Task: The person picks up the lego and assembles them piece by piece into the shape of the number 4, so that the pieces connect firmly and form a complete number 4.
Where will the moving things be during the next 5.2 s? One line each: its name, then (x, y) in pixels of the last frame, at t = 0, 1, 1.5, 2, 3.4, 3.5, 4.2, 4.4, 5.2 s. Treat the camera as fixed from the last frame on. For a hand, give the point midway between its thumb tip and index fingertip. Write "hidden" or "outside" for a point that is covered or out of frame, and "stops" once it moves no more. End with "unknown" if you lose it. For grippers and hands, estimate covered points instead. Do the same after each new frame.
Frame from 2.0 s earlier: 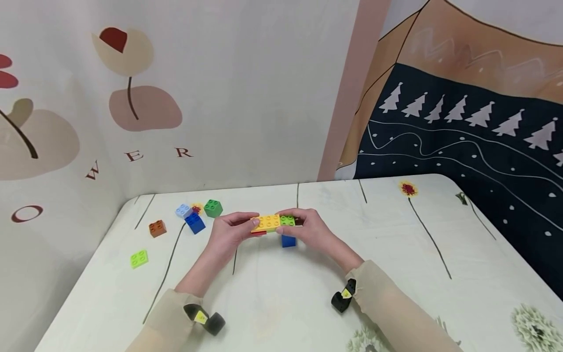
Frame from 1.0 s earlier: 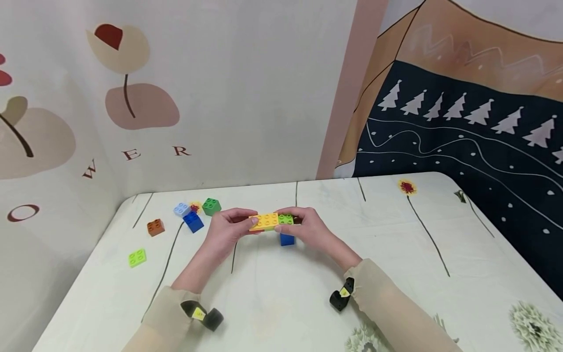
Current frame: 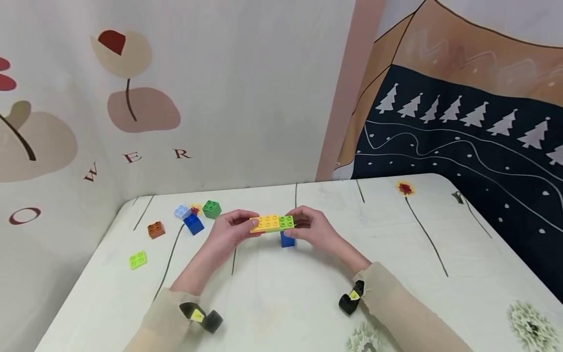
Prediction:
lime green flat lego piece: (137, 260) (137, 260) (137, 260) (139, 257) (165, 244) (171, 240) (224, 218) (239, 214) (277, 209)
left hand: (250, 219) (148, 240) (114, 251) (129, 257) (156, 246) (162, 242) (217, 221) (231, 215) (270, 210)

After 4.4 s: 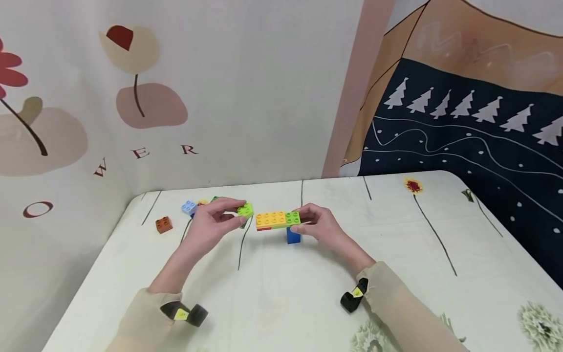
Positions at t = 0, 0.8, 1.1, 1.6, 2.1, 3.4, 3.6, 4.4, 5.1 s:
lime green flat lego piece: (245, 210) (283, 206) (288, 210) (293, 213) stops
left hand: (237, 211) (276, 206) (280, 212) (285, 214) (285, 216) (284, 218) (284, 219) (285, 219) (267, 210)

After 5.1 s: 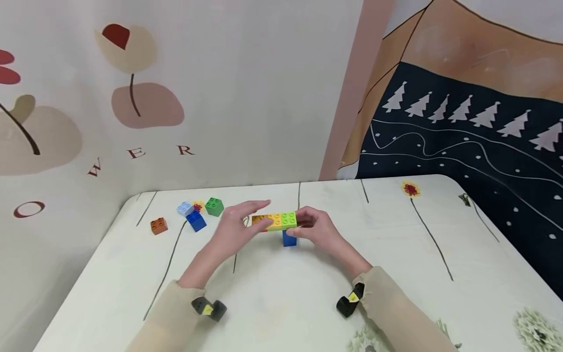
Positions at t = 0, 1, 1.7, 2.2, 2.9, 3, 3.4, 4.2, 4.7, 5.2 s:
dark blue lego brick: (196, 221) (196, 221) (196, 221) (196, 221) (196, 221) (196, 221) (197, 223) (219, 216) (244, 207) (269, 207)
left hand: (264, 213) (190, 213) (189, 216) (189, 217) (187, 217) (187, 218) (187, 219) (208, 214) (233, 205) (260, 206)

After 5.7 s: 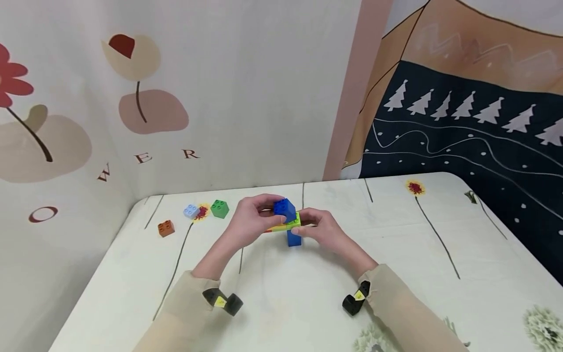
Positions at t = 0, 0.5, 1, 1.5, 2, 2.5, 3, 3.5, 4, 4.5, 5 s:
left hand: (277, 210) (280, 211) (282, 211) (282, 211) (284, 211) (285, 212) (287, 212) (286, 212) (260, 202) (216, 195) (211, 202)

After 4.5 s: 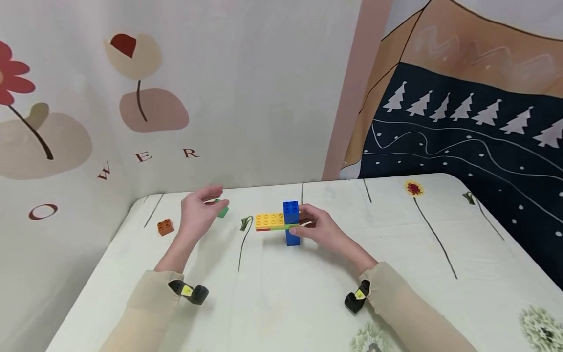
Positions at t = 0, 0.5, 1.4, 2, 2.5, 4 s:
green lego brick: (222, 210) (220, 207) (223, 208) (223, 211) (243, 212) (260, 213)
left hand: (216, 195) (210, 202) (213, 205) (214, 209) (234, 212) (251, 213)

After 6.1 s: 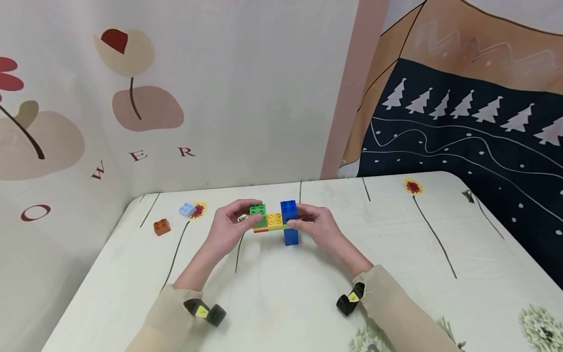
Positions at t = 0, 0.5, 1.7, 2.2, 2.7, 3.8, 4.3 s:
brown lego brick: (162, 227) (162, 227) (162, 227) (162, 227) hidden (162, 226) (174, 223)
left hand: (253, 210) (254, 210) (248, 213) (216, 214) (175, 211) (152, 225) (165, 223)

